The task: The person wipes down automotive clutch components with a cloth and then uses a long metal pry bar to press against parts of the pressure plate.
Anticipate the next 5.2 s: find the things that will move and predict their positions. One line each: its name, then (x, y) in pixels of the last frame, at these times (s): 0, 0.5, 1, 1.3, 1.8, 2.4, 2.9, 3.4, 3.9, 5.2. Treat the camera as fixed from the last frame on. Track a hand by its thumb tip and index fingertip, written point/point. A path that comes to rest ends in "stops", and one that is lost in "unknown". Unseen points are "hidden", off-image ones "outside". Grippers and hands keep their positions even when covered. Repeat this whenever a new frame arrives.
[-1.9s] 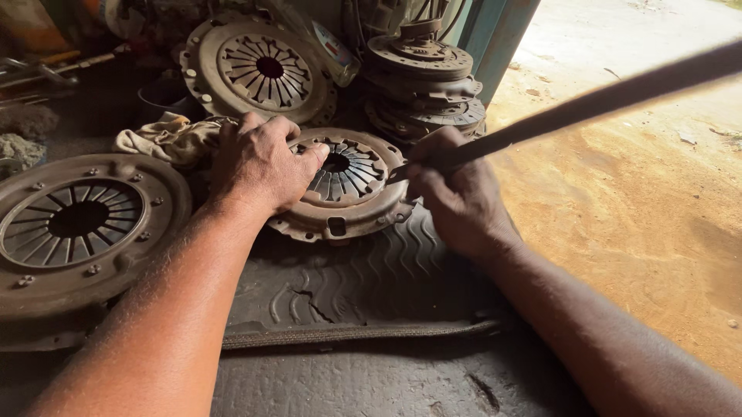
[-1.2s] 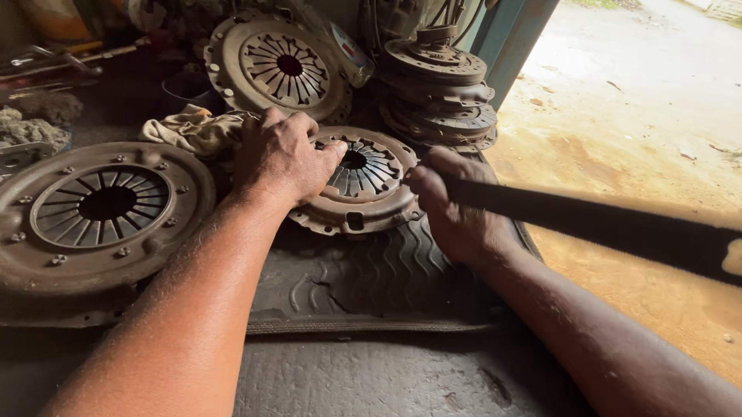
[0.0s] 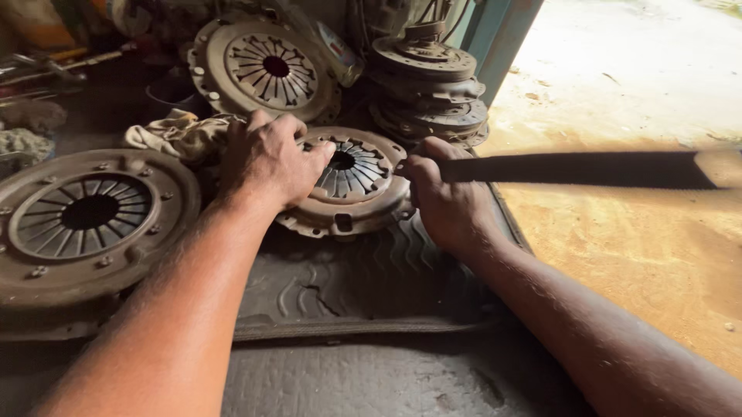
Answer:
long flat metal pry bar: (562, 168) (550, 219) (554, 162) (548, 161) (550, 139) (549, 155) (562, 153) (549, 168) (575, 135) (504, 166)
left hand: (330, 145)/(298, 128) (326, 144)/(294, 129) (331, 144)/(300, 126) (334, 146)/(301, 131) (334, 143)/(302, 129) (333, 146)/(300, 126) (332, 147)/(302, 130) (332, 147)/(301, 132) (335, 152)/(295, 134) (368, 157)/(323, 133)
right hand: (412, 155)/(407, 171) (404, 174)/(401, 181) (406, 151)/(401, 153) (421, 153)/(403, 157) (424, 154)/(410, 155) (427, 154)/(413, 161) (428, 157)/(414, 159) (425, 161)/(410, 161) (428, 159)/(409, 167) (417, 148)/(408, 148)

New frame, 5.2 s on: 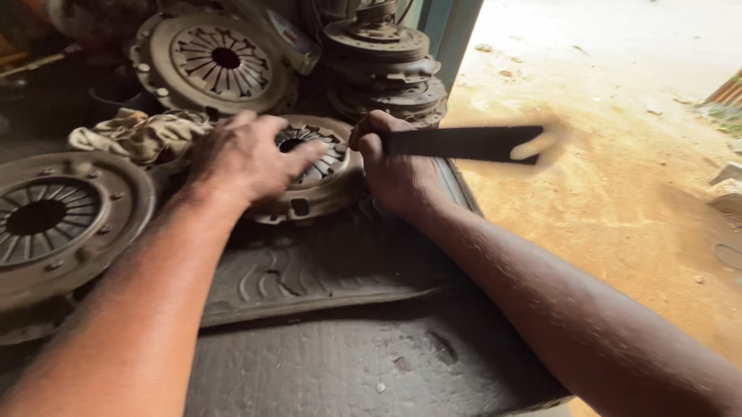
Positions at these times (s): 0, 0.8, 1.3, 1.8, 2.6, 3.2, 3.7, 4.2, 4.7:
long flat metal pry bar: (454, 142) (430, 154) (453, 140) (425, 113) (457, 124) (443, 128) (465, 181) (484, 131) (514, 99)
left hand: (322, 144)/(278, 123) (341, 164)/(327, 132) (335, 162)/(316, 120) (337, 161)/(318, 125) (337, 155)/(318, 120) (335, 153)/(323, 121) (339, 159)/(302, 129) (341, 149)/(312, 130) (339, 164)/(328, 130)
right hand: (368, 131)/(361, 132) (356, 138)/(350, 141) (357, 146)/(350, 154) (366, 132)/(353, 140) (362, 140)/(349, 152) (366, 129)/(359, 136) (357, 151)/(350, 157) (367, 133)/(355, 139) (374, 135)/(362, 151)

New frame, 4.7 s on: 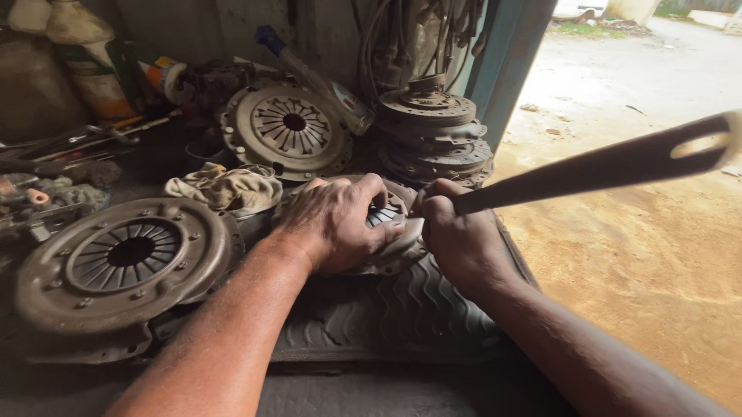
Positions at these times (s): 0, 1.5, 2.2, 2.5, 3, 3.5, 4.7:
long flat metal pry bar: (568, 176) (566, 169) (559, 159) (552, 164) (442, 170) (509, 162) (564, 166)
round clutch pressure plate: (351, 222) (349, 221) (348, 224) (344, 221) (294, 232) (351, 225) (348, 228)
left hand: (396, 228)/(386, 196) (406, 224)/(388, 200) (401, 226)/(387, 212) (403, 226)/(392, 204) (363, 240)/(348, 207) (421, 224)/(400, 202) (414, 227)/(393, 205)
right hand: (428, 202)/(417, 216) (432, 207)/(416, 217) (431, 209)/(419, 220) (435, 194)/(433, 202) (376, 199)/(367, 203) (436, 196)/(425, 206) (430, 197)/(417, 205)

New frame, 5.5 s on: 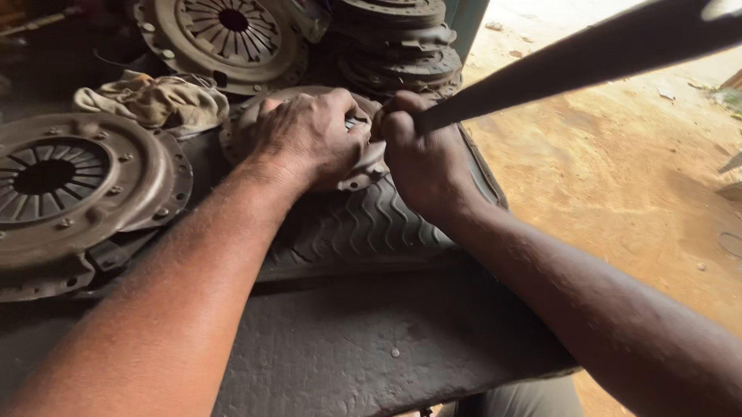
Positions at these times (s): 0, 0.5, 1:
long flat metal pry bar: (551, 68) (541, 81) (517, 71)
round clutch pressure plate: (307, 137) (310, 133) (323, 147)
left hand: (363, 119)/(355, 110) (357, 121)/(355, 110) (381, 142)/(373, 108)
right hand: (398, 124)/(383, 136) (405, 106)/(390, 118) (412, 96)/(399, 107)

